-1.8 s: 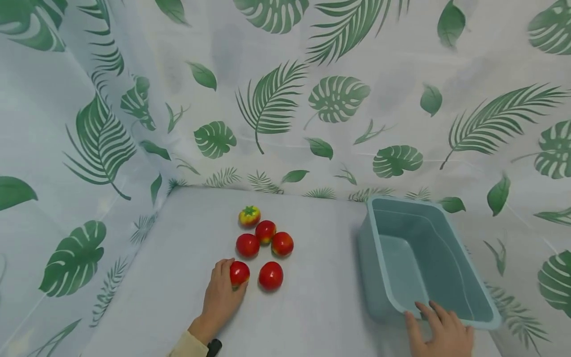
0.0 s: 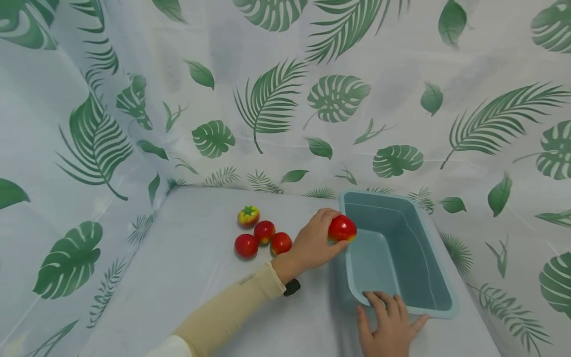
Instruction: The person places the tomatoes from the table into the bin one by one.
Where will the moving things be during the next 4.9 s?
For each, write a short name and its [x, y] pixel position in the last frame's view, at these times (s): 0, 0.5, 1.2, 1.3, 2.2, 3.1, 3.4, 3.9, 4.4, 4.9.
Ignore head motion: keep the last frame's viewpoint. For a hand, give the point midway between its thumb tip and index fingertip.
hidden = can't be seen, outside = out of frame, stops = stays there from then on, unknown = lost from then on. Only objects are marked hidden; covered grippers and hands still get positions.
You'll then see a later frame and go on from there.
red tomato: [342, 229] [374, 247] [363, 288] stops
red tomato: [269, 276] [269, 276] [269, 276] [269, 276] [269, 276] [271, 275] [270, 272] [273, 253] [286, 234] [295, 223]
left hand: [354, 229] [384, 246] [382, 248] [379, 248] [295, 249] [284, 273] [284, 272] [287, 253] [299, 236] [309, 224]

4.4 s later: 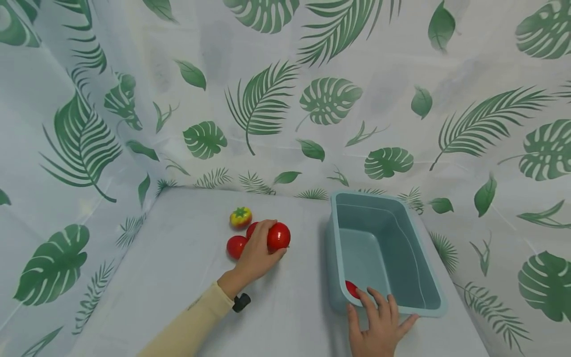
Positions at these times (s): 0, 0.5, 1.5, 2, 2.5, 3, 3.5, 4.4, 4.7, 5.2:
red tomato: [278, 236] [287, 225] [362, 250] [371, 259] [350, 235] stops
orange-red tomato: [274, 246] [274, 246] [274, 246] [274, 246] [274, 246] [274, 246] [274, 246] [277, 250] [279, 250] [300, 233]
left hand: [292, 238] [301, 226] [372, 250] [383, 259] [366, 251] [325, 234] [292, 241] [290, 253] [292, 252] [310, 234]

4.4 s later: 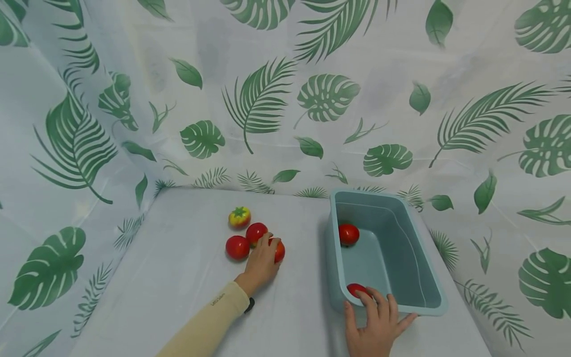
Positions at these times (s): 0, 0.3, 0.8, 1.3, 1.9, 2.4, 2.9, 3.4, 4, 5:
orange-red tomato: [276, 250] [277, 250] [298, 233] [324, 224] [366, 242] [378, 259] [366, 266] stops
left hand: [290, 252] [291, 251] [309, 233] [335, 220] [377, 239] [390, 255] [382, 250] [339, 223] [283, 218] [253, 228]

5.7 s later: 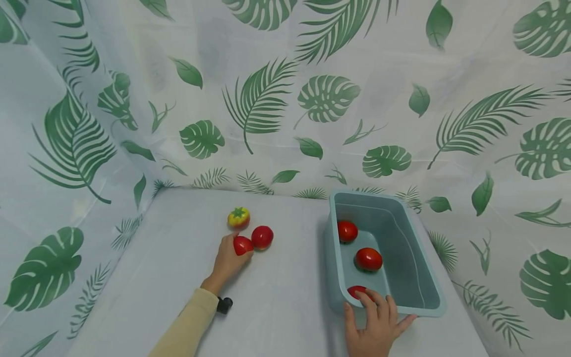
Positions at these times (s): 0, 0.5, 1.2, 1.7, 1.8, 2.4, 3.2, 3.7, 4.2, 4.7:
red tomato: [242, 245] [239, 240] [267, 219] [302, 222] [310, 224] [345, 237] [355, 267] stops
left hand: [255, 242] [250, 236] [277, 214] [314, 220] [322, 221] [356, 235] [378, 253] [361, 245] [321, 228] [285, 230]

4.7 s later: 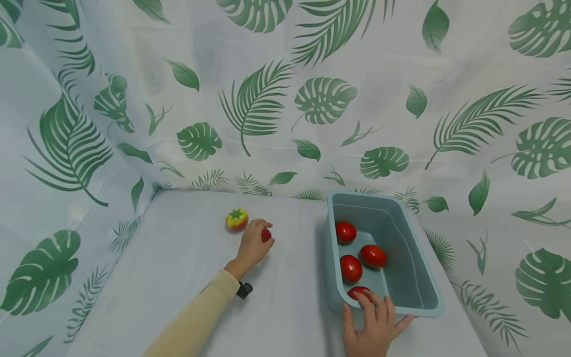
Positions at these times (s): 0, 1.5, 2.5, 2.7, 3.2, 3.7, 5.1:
red tomato with yellow top: [263, 235] [280, 226] [341, 236] [360, 247] [387, 263] [360, 280] [360, 280]
left hand: [283, 232] [292, 225] [350, 234] [366, 245] [387, 259] [388, 262] [271, 219]

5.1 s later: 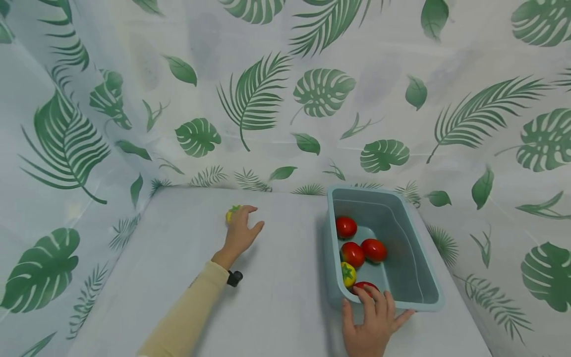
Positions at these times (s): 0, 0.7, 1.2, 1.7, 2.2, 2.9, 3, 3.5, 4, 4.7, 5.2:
yellow-topped tomato with green stem: [233, 215] [239, 216] [245, 216] [246, 217] [251, 213] [273, 208] [280, 208] [312, 213] [348, 229] [360, 238] [376, 273]
left hand: [271, 215] [251, 216] [254, 217] [257, 215] [261, 212] [285, 208] [292, 207] [324, 212] [359, 226] [371, 235] [353, 235]

